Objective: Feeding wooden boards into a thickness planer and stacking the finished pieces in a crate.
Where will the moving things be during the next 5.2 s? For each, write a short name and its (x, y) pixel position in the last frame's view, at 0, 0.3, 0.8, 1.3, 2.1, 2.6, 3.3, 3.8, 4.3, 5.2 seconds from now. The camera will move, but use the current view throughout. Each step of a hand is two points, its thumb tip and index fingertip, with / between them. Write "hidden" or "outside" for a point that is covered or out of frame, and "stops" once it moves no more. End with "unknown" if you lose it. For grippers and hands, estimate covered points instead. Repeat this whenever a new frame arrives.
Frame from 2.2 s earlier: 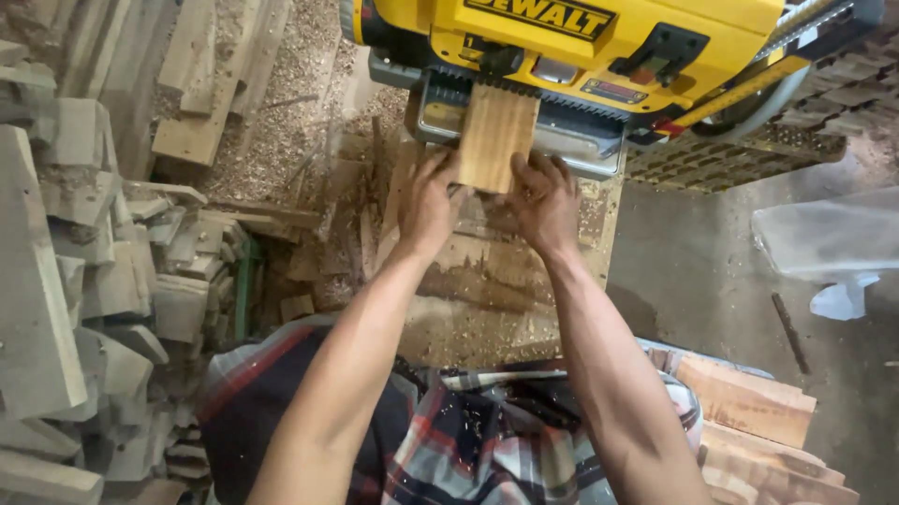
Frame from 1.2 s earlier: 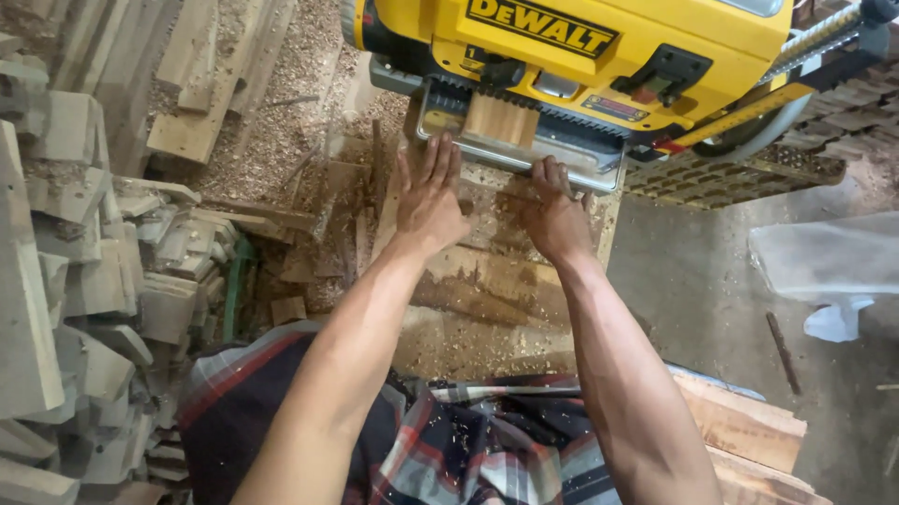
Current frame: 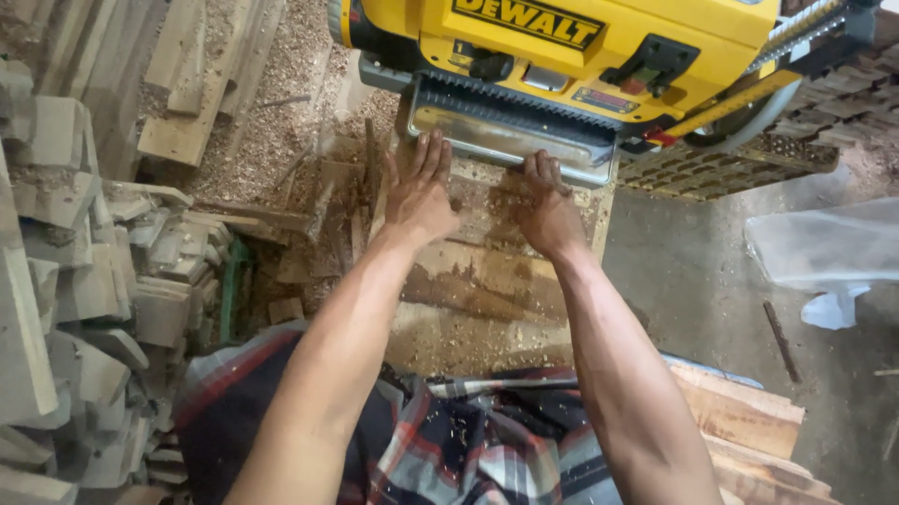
left hand: (461, 205)/(446, 143) (465, 215)/(446, 155) (507, 297)/(490, 258) (519, 376)/(507, 324) (538, 384)/(526, 333) (534, 390)/(540, 359) (518, 412)/(526, 395) (535, 428)/(548, 406) outside outside
right hand: (516, 210)/(530, 157) (513, 215)/(526, 174) (514, 288)/(522, 265) (537, 378)/(544, 339) (551, 396)/(565, 354) (526, 383)/(531, 344) (519, 398)/(508, 369) (536, 403)/(535, 368) outside outside

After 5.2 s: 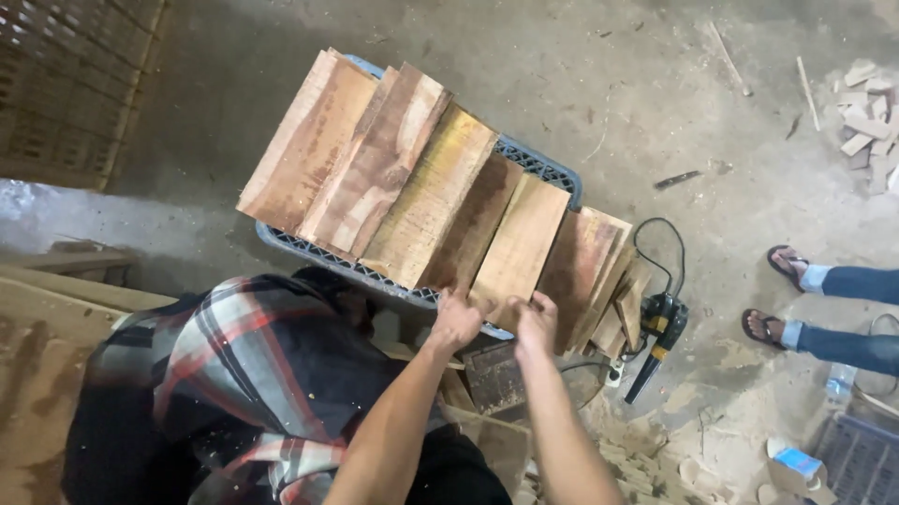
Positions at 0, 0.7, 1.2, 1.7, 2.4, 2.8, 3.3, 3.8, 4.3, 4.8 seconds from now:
smooth tan wooden board: (520, 250) (528, 256) (330, 218) outside outside outside outside outside outside hidden
left hand: (500, 299)/(478, 273) (500, 250)/(500, 251) (313, 302)/(302, 266) outside outside outside outside outside outside outside
right hand: (512, 297)/(538, 291) (560, 277)/(557, 261) (383, 290)/(378, 243) (12, 497)/outside outside outside outside outside outside outside

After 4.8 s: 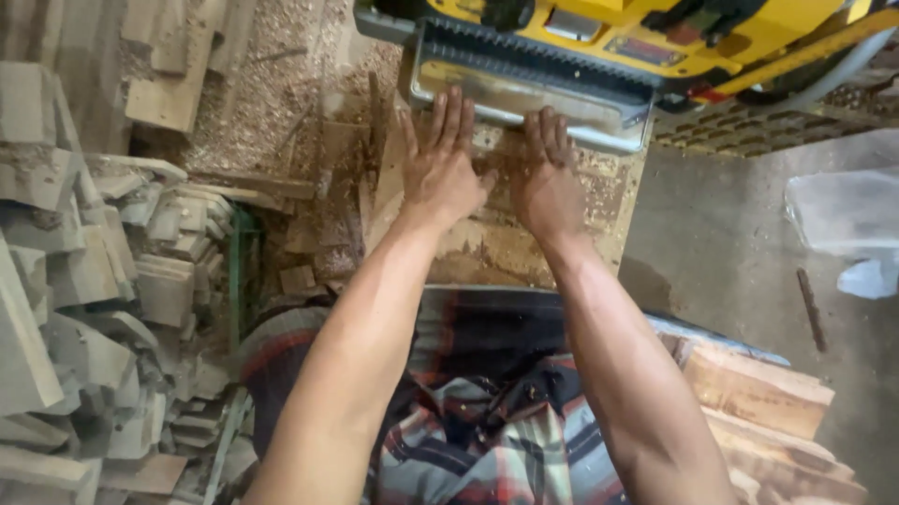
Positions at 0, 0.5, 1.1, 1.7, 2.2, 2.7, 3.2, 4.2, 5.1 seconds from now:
right hand: (520, 157)/(533, 110) (516, 155)/(533, 107) (508, 154)/(533, 105) (500, 166)/(534, 106) (512, 174)/(526, 133) (689, 439)/(705, 417) outside outside outside

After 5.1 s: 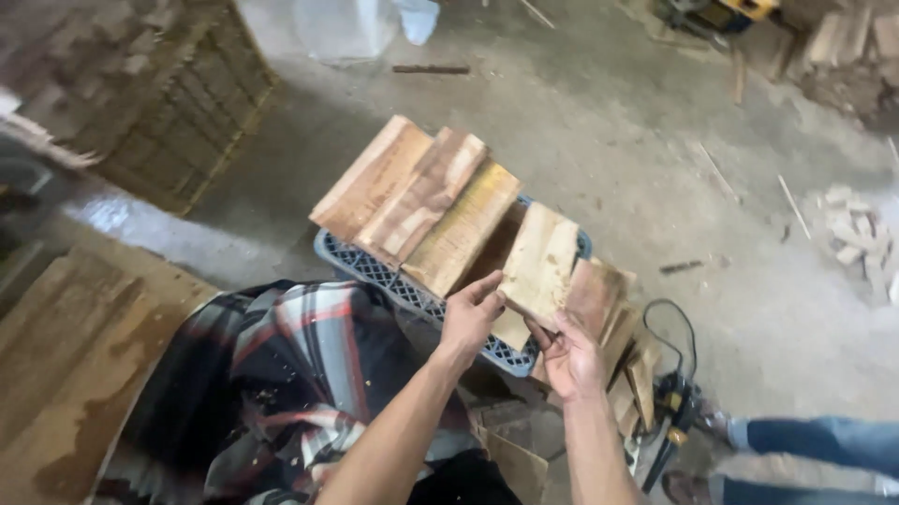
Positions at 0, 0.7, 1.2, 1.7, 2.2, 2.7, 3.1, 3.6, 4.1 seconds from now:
pale wooden board with dark spots: (541, 264) (227, 277) outside outside outside outside outside (1, 390) (1, 390)
left hand: (506, 295)/(499, 276) (250, 338)/(240, 323) (87, 460)/(59, 463) (65, 458)/outside (46, 458)/outside (44, 454)/outside (40, 391)/outside (51, 254)/outside (51, 261)/outside
right hand: (558, 309)/(552, 293) (289, 324)/(274, 297) (72, 437)/(63, 406) (52, 458)/(7, 402) (67, 431)/(23, 402) (92, 407)/(36, 394) (63, 383)/(39, 372) outside outside

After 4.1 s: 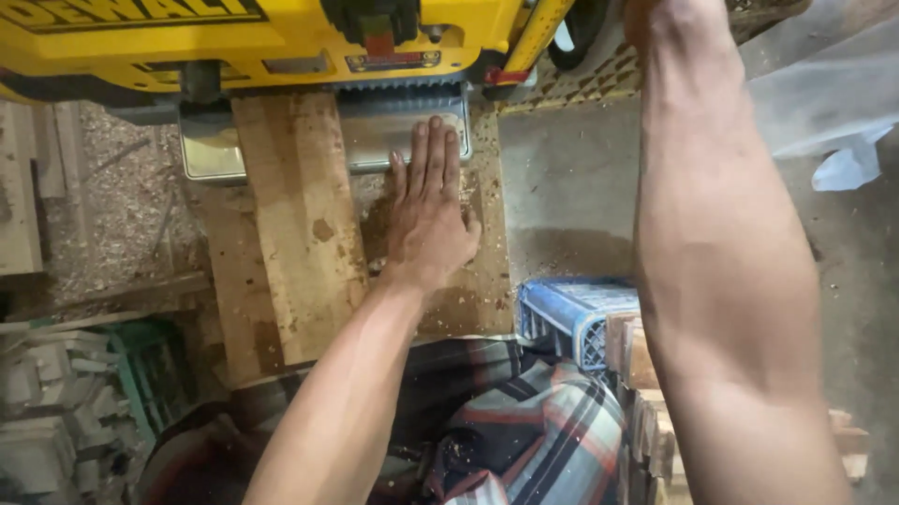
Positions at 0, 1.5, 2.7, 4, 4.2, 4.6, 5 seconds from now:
pale wooden board with dark spots: (305, 224) (294, 228) (275, 214) (257, 224) (250, 227) (178, 224) (218, 211)
grey planer handwheel: (597, 31) (536, 76) stops
left hand: (470, 207)/(450, 132) (344, 336)/(324, 272) (290, 307)/(276, 272) (335, 293)/(319, 265) (325, 299)/(308, 268) (213, 280)/(212, 242) (282, 255)/(275, 225)
right hand: outside (346, 397)/(331, 319) (324, 305)/(320, 276) (335, 301)/(338, 264) (337, 297)/(340, 266) (269, 284)/(249, 251) (354, 256)/(332, 225)

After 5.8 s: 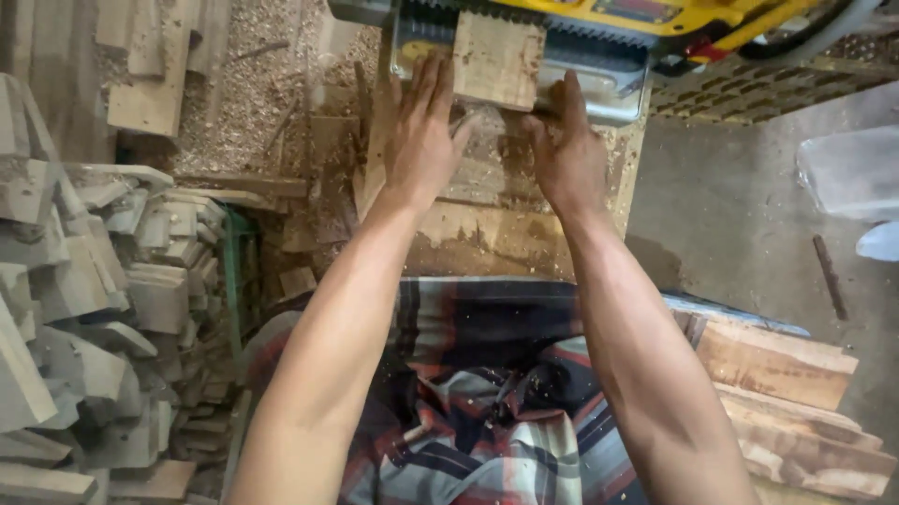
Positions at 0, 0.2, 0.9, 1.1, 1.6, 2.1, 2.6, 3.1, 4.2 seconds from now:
left hand: (482, 118)/(451, 58) (488, 131)/(445, 61) (484, 154)/(443, 77) (484, 155)/(444, 79) (470, 154)/(443, 78) (473, 156)/(444, 78) (485, 152)/(442, 77) (498, 146)/(445, 77) (495, 151)/(450, 83)
right hand: (527, 119)/(564, 76) (528, 120)/(572, 74) (524, 146)/(542, 88) (521, 150)/(545, 90) (528, 159)/(544, 89) (526, 157)/(543, 89) (516, 149)/(542, 87) (510, 139)/(543, 87) (555, 180)/(566, 126)

